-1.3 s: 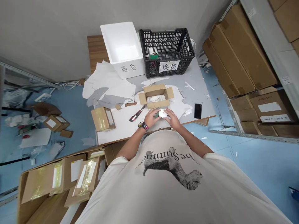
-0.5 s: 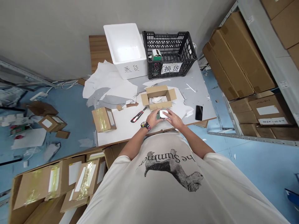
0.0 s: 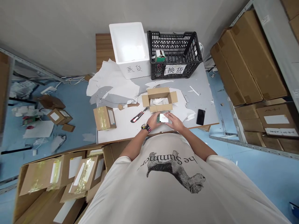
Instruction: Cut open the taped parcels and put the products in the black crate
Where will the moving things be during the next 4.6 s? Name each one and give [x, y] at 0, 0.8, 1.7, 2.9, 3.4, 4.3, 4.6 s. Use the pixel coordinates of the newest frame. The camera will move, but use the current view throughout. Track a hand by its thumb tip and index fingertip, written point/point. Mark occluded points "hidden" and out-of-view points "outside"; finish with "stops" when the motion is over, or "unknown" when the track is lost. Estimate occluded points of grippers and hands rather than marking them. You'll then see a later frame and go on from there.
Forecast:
small green and white product box: [163, 118] [174, 85] [162, 62] [168, 56] stops
open cardboard box with white padding: [159, 100] [159, 100] [159, 100] [159, 100] [162, 102] [217, 161] [228, 186]
left hand: [162, 123]/[162, 114] [177, 87]/[175, 74] [165, 65]/[166, 62] [152, 105]/[151, 106] [154, 113]/[153, 111] [201, 155]/[201, 149] [213, 176]/[214, 171]
right hand: [165, 123]/[163, 114] [179, 89]/[183, 66] unknown

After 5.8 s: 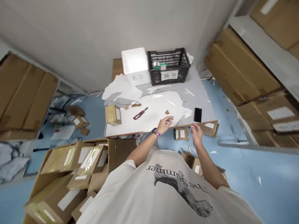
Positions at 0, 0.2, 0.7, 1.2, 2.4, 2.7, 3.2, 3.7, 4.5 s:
small yellow-taped cardboard parcel: [113, 114] [113, 114] [112, 114] [113, 116] [161, 112] [161, 111] [158, 108] [156, 106] [157, 113]
red and black utility knife: [140, 114] [140, 114] [140, 114] [140, 114] [140, 114] [141, 112] [140, 113] [162, 104] [170, 106]
left hand: [173, 122]/[174, 118] [149, 116]/[150, 112] [121, 120]/[114, 117] [118, 120]/[105, 119] [156, 122]/[156, 115] [143, 118]/[142, 113] [141, 116]/[141, 118] [151, 109]/[151, 108] [152, 119]/[149, 109]
right hand: [192, 126]/[192, 125] [170, 113]/[170, 111] [140, 107]/[141, 107] [157, 106]/[158, 107] [163, 115]/[164, 107] [157, 115]/[163, 106] [161, 115]/[156, 106] [159, 103]/[160, 105] [167, 105]/[169, 106]

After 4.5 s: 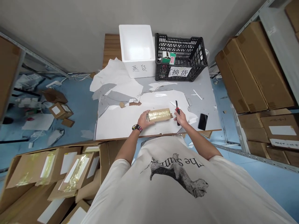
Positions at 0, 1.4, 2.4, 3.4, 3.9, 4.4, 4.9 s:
red and black utility knife: [178, 113] [159, 114] [163, 115] [185, 113] [180, 112] [168, 108] [166, 107]
left hand: [154, 123]/[151, 111] [155, 121]/[150, 109] [155, 121]/[150, 109] [155, 122]/[151, 109] [156, 121]/[153, 109] [159, 122]/[161, 115] [158, 120]/[160, 115]
right hand: [174, 111]/[174, 111] [159, 116]/[159, 115] [166, 115]/[165, 115] [188, 115]/[186, 115] [179, 114]/[180, 113] [167, 113]/[168, 111] [166, 113]/[166, 110]

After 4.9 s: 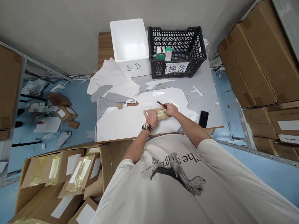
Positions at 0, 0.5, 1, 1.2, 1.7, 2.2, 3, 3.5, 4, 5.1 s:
red and black utility knife: [164, 106] [166, 107] [177, 113] [176, 115] [174, 116] [173, 115] [174, 112] [173, 111] [172, 109] [182, 112]
left hand: [157, 119]/[158, 114] [158, 120]/[159, 114] [156, 119]/[157, 115] [162, 118]/[162, 112] [162, 118]/[162, 113] [163, 119]/[163, 114] [160, 119]/[162, 112] stops
right hand: [165, 112]/[165, 109] [166, 111]/[166, 109] [176, 114]/[175, 114] [175, 116]/[174, 116] [173, 119]/[174, 120] [173, 117]/[173, 118] [174, 114]/[173, 114] [174, 112]/[173, 113] [174, 110]/[172, 110] [181, 113]/[180, 114]

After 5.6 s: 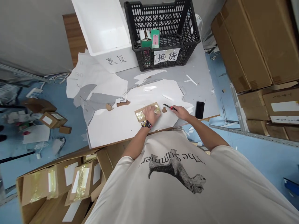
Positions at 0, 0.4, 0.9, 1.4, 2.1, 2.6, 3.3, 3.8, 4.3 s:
red and black utility knife: [172, 108] [169, 111] [167, 113] [169, 116] [169, 117] [169, 117] [160, 103] [159, 101] [168, 112]
left hand: [160, 113]/[157, 110] [160, 115]/[158, 112] [161, 115]/[157, 112] [159, 114]/[156, 112] [157, 112]/[157, 112] [157, 112]/[157, 112] [160, 115]/[158, 112] [160, 115]/[162, 114] [156, 117]/[156, 112]
right hand: [172, 110]/[171, 110] [169, 113]/[169, 115] [167, 116]/[167, 117] [167, 118]/[168, 119] [166, 119]/[168, 120] [167, 120]/[169, 121] [159, 108]/[161, 107] [158, 108]/[159, 106] [167, 114]/[168, 116]

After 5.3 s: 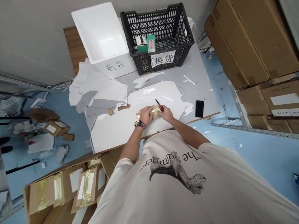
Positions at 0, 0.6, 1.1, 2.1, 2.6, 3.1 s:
red and black utility knife: [161, 108] [166, 110] [163, 112] [165, 113] [166, 113] [170, 103]
right hand: [159, 113]/[159, 110] [168, 112]/[164, 110] [167, 116]/[164, 110] [168, 117]/[166, 111] [169, 117]/[167, 111] [172, 108]/[170, 101]

